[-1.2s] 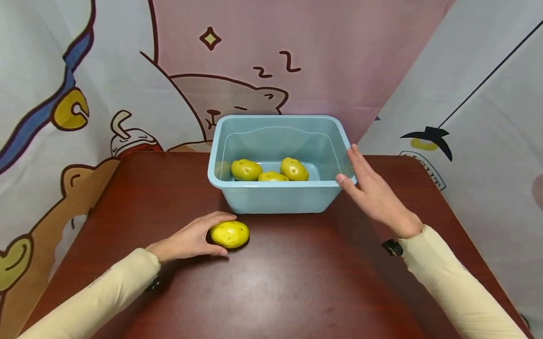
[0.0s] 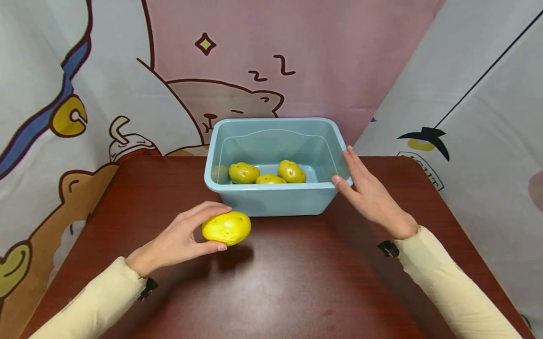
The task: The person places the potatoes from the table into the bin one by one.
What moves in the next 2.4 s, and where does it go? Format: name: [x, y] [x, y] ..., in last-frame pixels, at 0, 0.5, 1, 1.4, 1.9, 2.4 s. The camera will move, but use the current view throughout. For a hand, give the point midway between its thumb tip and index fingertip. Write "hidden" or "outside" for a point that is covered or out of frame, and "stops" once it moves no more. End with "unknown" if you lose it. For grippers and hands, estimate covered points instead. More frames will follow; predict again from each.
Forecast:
yellow potato: [227, 228] [227, 209] [239, 186] [247, 167] [262, 148] [270, 144]
left hand: [234, 230] [236, 213] [249, 190] [257, 169] [273, 147] [281, 142]

